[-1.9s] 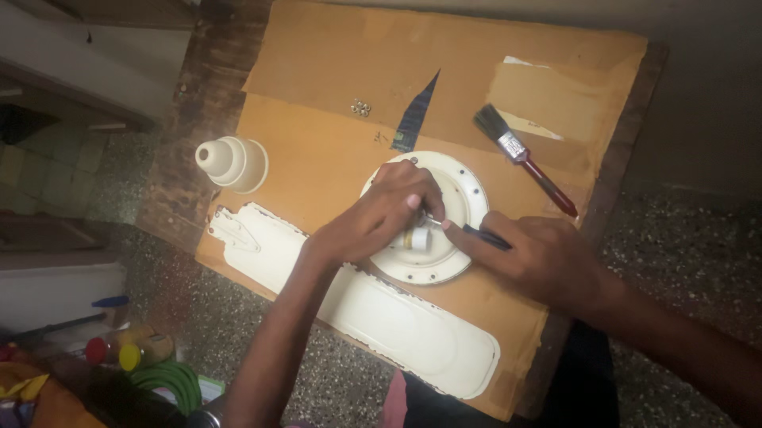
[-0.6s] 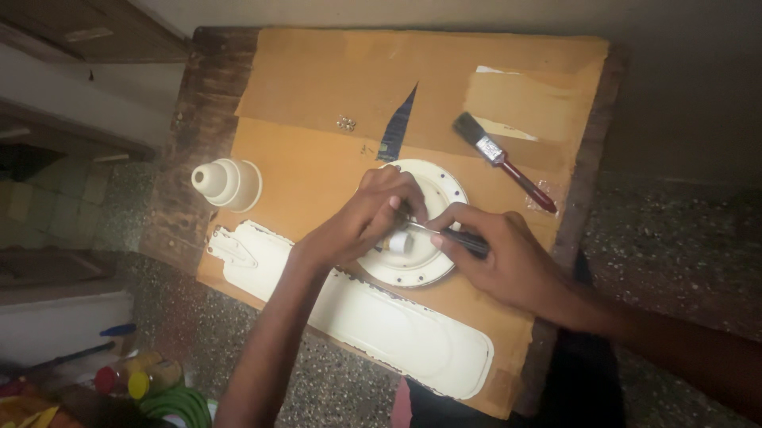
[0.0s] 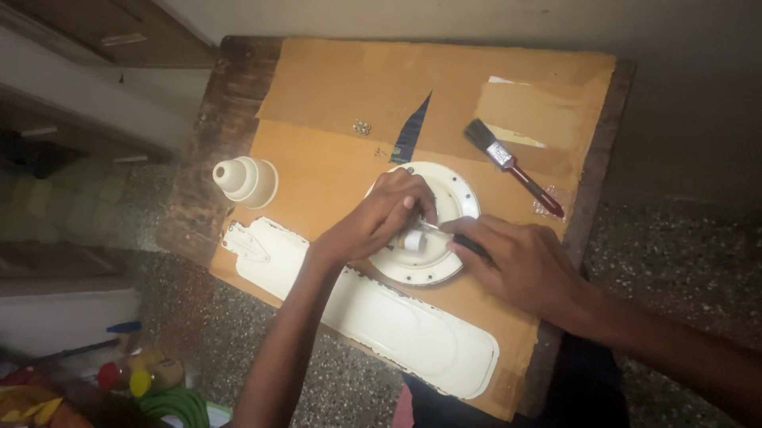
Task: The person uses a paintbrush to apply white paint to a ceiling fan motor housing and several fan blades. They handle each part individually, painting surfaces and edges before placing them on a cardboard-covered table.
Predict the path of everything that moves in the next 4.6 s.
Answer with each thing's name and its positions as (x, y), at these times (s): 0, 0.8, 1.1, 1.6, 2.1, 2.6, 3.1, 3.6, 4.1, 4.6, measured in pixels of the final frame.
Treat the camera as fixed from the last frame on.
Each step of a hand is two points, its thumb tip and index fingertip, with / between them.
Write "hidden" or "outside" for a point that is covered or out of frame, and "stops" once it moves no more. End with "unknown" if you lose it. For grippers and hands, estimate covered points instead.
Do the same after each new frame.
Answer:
white round fan motor housing: (420, 224) (423, 221) (423, 223) (425, 223) (424, 223) (424, 222) (425, 223) (413, 215) (411, 213) (400, 197)
black-handled screwdriver: (458, 240) (465, 240) (459, 247) (460, 246) (466, 245) (467, 246) (469, 243) (478, 243) (476, 222) (448, 190)
left hand: (412, 197)/(425, 219) (417, 201)/(432, 219) (418, 200)/(431, 222) (415, 202)/(431, 224) (417, 201)/(434, 225) (419, 202)/(435, 223) (422, 200)/(435, 222) (393, 237)/(371, 206) (409, 247)/(372, 209) (388, 219)/(372, 187)
right hand: (452, 254)/(449, 232) (453, 247)/(456, 235) (448, 255)/(448, 240) (453, 258)/(452, 240) (455, 255)/(454, 237) (455, 253)/(459, 246) (457, 253)/(457, 240) (470, 256)/(473, 238) (450, 239)/(459, 205) (413, 215)/(431, 176)

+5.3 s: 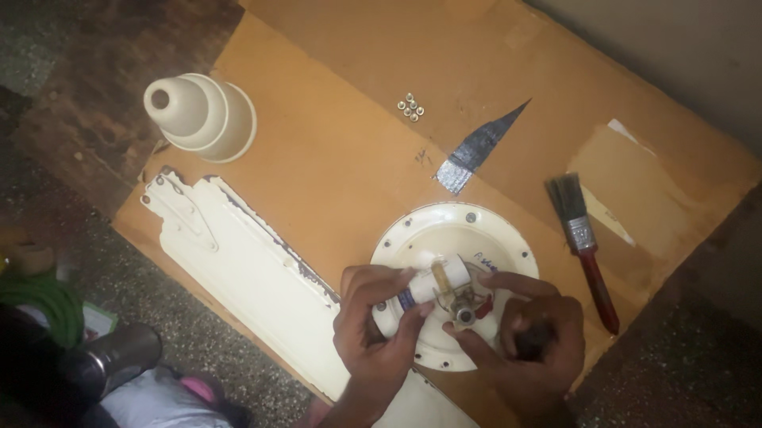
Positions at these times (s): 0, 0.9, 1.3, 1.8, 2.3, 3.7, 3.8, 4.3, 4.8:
white round fan motor housing: (454, 287) (457, 287) (457, 288) (454, 291) (462, 332) (475, 390) (482, 402) (475, 392) (481, 396)
black-handled screwdriver: (531, 336) (532, 341) (533, 339) (532, 344) (580, 381) (517, 408) (519, 408) (512, 405) (514, 385)
left hand: (430, 301)/(410, 280) (437, 305)/(412, 279) (435, 304)/(409, 279) (438, 308)/(412, 283) (424, 352)/(417, 278) (480, 419)/(468, 361) (479, 413)/(493, 357) (476, 385)/(507, 367) (471, 385)/(506, 370)
right hand: (454, 331)/(519, 317) (461, 326)/(523, 317) (463, 326)/(523, 321) (464, 324)/(519, 321) (543, 357)/(587, 362) (497, 405)/(511, 384) (496, 406)/(507, 384) (499, 415)/(509, 380) (489, 398)/(483, 375)

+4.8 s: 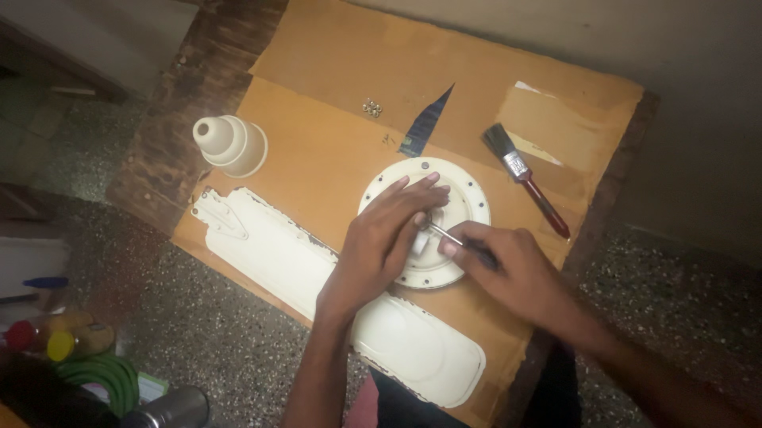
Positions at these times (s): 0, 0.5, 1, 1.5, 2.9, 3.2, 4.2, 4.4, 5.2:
white round fan motor housing: (425, 222) (424, 223) (428, 225) (427, 225) (389, 217) (390, 206) (406, 210) (404, 212) (393, 233)
black-handled screwdriver: (469, 247) (457, 242) (460, 246) (521, 282) hidden hidden (458, 278) stops
red-handled paintbrush: (524, 177) (524, 177) (524, 177) (524, 177) (532, 153) (562, 183) (514, 242) (531, 219) (563, 225)
left hand: (416, 214)/(439, 200) (419, 213)/(440, 198) (424, 217)/(443, 196) (424, 220)/(409, 190) (407, 270)/(335, 232) (394, 260)/(332, 211) (357, 231)/(336, 200) (353, 228)/(345, 203) (376, 258)/(327, 219)
right hand: (448, 253)/(449, 253) (452, 253)/(442, 264) (461, 253)/(449, 274) (504, 294)/(488, 282) (542, 176)/(550, 163) (598, 190)/(582, 190) (531, 228)/(518, 236) (531, 214)/(520, 213) (574, 238)/(554, 235)

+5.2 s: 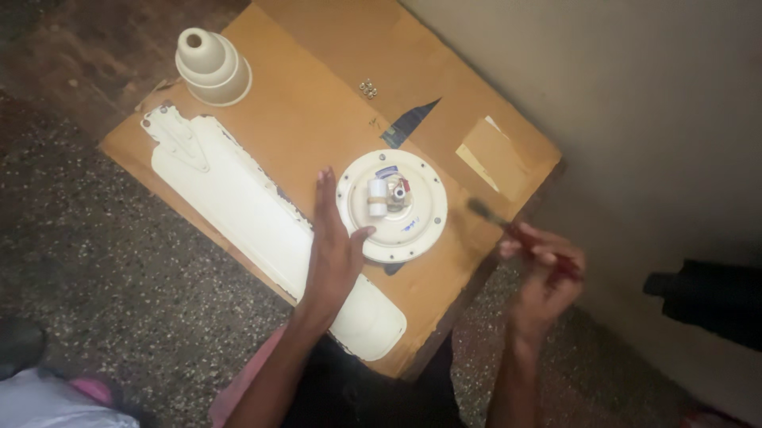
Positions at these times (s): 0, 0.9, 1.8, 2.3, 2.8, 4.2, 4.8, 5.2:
white round fan motor housing: (392, 207) (401, 207) (409, 175) (406, 179) stops
black-handled screwdriver: (393, 267) (393, 267) (393, 267) (410, 246) (477, 157) (492, 148) stops
red-handled paintbrush: (519, 234) (528, 228) (524, 227) (499, 231) (532, 180) (499, 213) (532, 189) (507, 200)
left hand: (367, 226)/(328, 176) (381, 243)/(359, 190) (423, 208)/(376, 144) (415, 217)/(376, 149) (414, 220)/(374, 155) (383, 219)/(355, 154) (374, 210)/(362, 173) (389, 220)/(365, 163)
right hand: (549, 245)/(531, 240) (530, 232)/(523, 228) (571, 237)/(550, 240) (452, 233)/(449, 216) (506, 179)/(515, 172) (512, 216)/(494, 230) (535, 203)/(517, 211) (525, 208)/(506, 217)

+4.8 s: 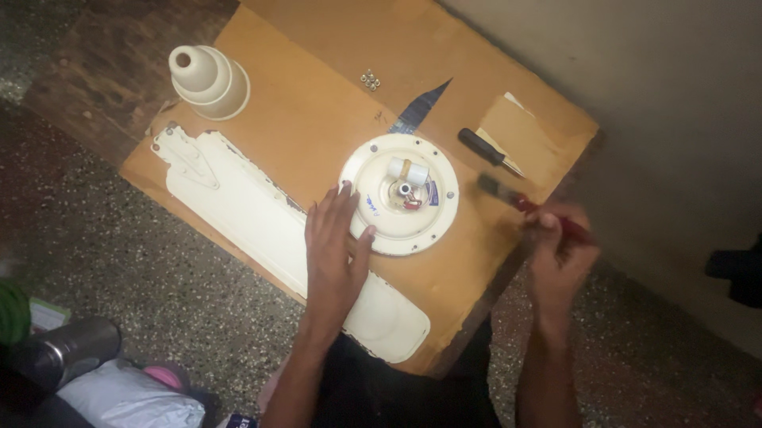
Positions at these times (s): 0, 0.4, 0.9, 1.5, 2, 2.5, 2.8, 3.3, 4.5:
red-handled paintbrush: (531, 208) (499, 225) (493, 234) (542, 224) (526, 239) (497, 241) (517, 229) (508, 222) (456, 235)
left hand: (371, 230)/(355, 194) (388, 238)/(357, 183) (364, 219)/(344, 185) (390, 241)/(359, 199) (363, 226)/(335, 192) (401, 250)/(353, 193) (393, 239)/(347, 183) (383, 238)/(365, 190) (371, 238)/(359, 188)
right hand: (545, 214)/(527, 221) (533, 220)/(515, 229) (526, 225)/(506, 237) (551, 225)/(534, 231) (537, 239)/(517, 247) (534, 235)/(513, 252) (533, 228)/(514, 240) (531, 211)/(511, 227) (463, 237)/(448, 186)

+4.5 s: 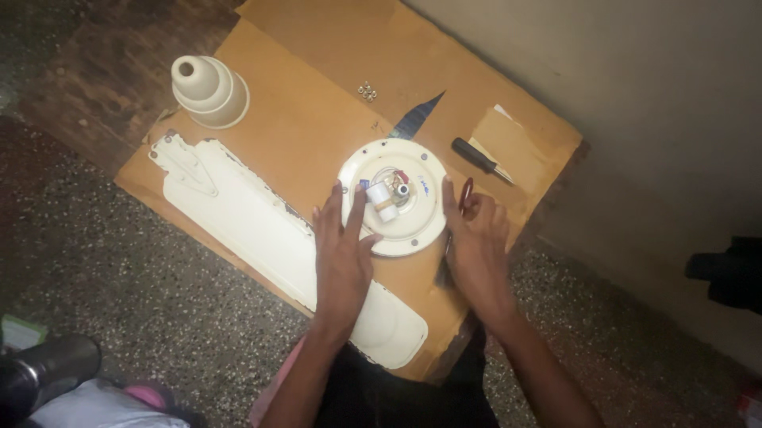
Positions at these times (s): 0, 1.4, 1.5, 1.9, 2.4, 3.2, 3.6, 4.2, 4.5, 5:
white round fan motor housing: (393, 197) (396, 184) (394, 183) (390, 188) (390, 181) (378, 177) (368, 189) (299, 23) outside (278, 2)
red-handled paintbrush: (458, 224) (443, 209) stops
left hand: (371, 236)/(360, 186) (362, 256)/(371, 237) (352, 252)/(358, 233) (330, 199)/(320, 179) (356, 225)/(350, 230) (349, 201)/(322, 154) (353, 250)/(330, 159) (299, 89)/outside (298, 44)/outside (259, 93)/(232, 43)
right hand: (459, 236)/(445, 186) (432, 273)/(410, 238) (434, 267)/(415, 235) (426, 273)/(408, 241) (409, 273)/(392, 239) (409, 252)/(457, 172) (396, 251)/(425, 166) (342, 95)/outside (324, 46)/outside (390, 67)/(389, 16)

